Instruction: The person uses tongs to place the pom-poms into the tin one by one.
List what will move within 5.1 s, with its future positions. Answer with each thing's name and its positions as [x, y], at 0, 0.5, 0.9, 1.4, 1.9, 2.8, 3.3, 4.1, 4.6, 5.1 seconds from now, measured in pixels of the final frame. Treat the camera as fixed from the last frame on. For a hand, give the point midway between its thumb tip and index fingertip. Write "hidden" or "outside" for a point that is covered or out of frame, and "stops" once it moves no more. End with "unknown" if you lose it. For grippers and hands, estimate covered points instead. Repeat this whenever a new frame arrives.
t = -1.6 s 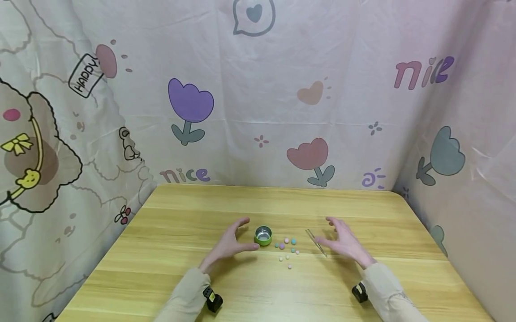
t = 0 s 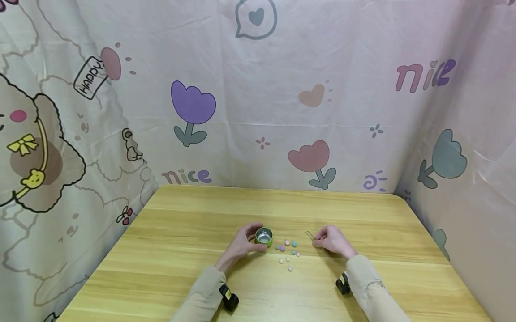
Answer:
small green tin: [264, 237] [264, 237] [262, 240] [261, 244] stops
metal tweezer tongs: [315, 241] [315, 240] [316, 239] [315, 236] [312, 251] [306, 262] [304, 264] [304, 263] [300, 254] [292, 243]
small pale pink pom-pom: [290, 268] [290, 268] [290, 268] [290, 268] [290, 268] [290, 268] [290, 268] [290, 268] [285, 257] [276, 247]
right hand: [312, 246] [312, 246] [312, 243] [310, 242] [306, 256] [302, 269] [300, 270] [300, 269] [296, 260] [285, 250]

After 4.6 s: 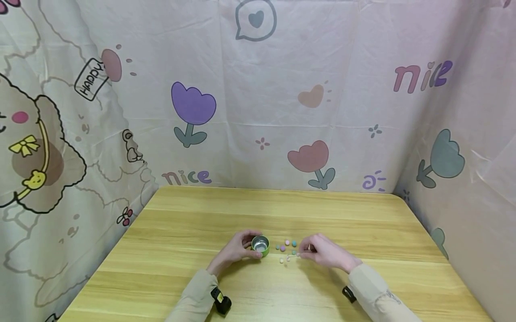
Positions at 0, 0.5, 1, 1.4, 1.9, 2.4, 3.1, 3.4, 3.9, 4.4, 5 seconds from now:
metal tweezer tongs: [301, 253] [292, 243] [282, 238] [281, 238] [281, 238] [284, 239] [289, 242] [295, 244] [306, 246] [316, 249] [317, 253]
small pale pink pom-pom: [285, 257] [277, 247] [268, 241] [267, 242] hidden hidden hidden hidden hidden hidden hidden
right hand: [296, 259] [285, 250] [276, 244] [275, 243] [275, 243] [277, 245] [284, 249] [288, 250] [300, 251] [309, 254] [311, 258]

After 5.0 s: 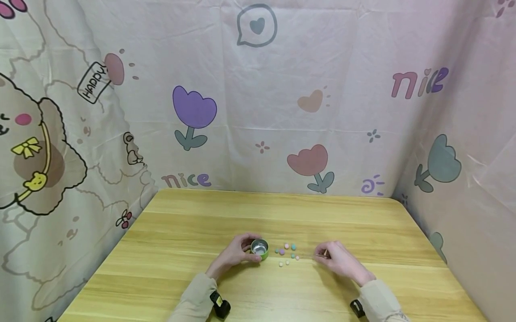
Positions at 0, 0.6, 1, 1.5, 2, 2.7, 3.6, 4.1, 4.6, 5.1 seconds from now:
metal tweezer tongs: [316, 256] [313, 256] [312, 256] [312, 256] [311, 256] [308, 253] [288, 249] [282, 247] stops
small pink pom-pom: [298, 257] [298, 257] [298, 257] [298, 257] [296, 257] [293, 254] [273, 248] [267, 247] [266, 247] hidden
right hand: [310, 261] [307, 262] [306, 262] [306, 262] [305, 262] [302, 258] [281, 253] [275, 253] stops

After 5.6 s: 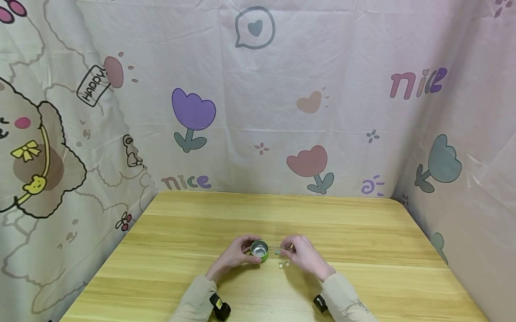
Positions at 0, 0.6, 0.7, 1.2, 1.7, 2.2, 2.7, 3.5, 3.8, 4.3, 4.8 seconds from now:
metal tweezer tongs: [284, 250] [289, 253] [289, 252] [293, 254] [298, 258] [302, 261] [302, 261] [302, 262] [303, 261] [301, 258] [295, 253]
small cream pom-pom: [287, 264] [287, 264] [287, 264] [287, 264] [287, 264] [287, 264] [287, 264] [288, 264] [287, 262] [285, 257] [279, 253]
right hand: [276, 255] [280, 258] [281, 258] [286, 259] [290, 263] [295, 266] [296, 267] [297, 269] [297, 268] [294, 263] [288, 258]

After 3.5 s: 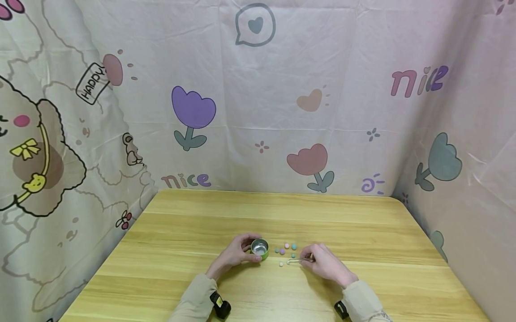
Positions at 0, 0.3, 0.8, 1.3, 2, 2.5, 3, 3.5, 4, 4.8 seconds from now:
metal tweezer tongs: [302, 260] [303, 260] [301, 256] [295, 251] [285, 248] [281, 247] [281, 248] [281, 248] [281, 248] [287, 250]
small cream pom-pom: [288, 262] [288, 261] [286, 256] [280, 251] [270, 247] [266, 247] [265, 247] hidden hidden hidden
right hand: [297, 267] [297, 266] [294, 261] [289, 257] [277, 254] [274, 253] [274, 253] [274, 253] [274, 254] [278, 257]

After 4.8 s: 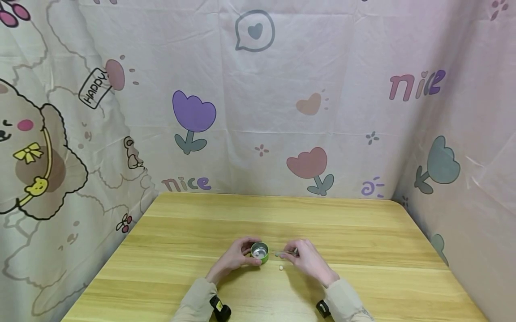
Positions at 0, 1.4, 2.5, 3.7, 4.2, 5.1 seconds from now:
metal tweezer tongs: [287, 253] [297, 260] [296, 264] [296, 265] [295, 262] [290, 253]
small white pom-pom: [281, 267] [281, 267] [281, 267] [281, 267] [280, 265] [275, 254]
right hand: [278, 260] [290, 265] [290, 270] [290, 271] [289, 268] [284, 258]

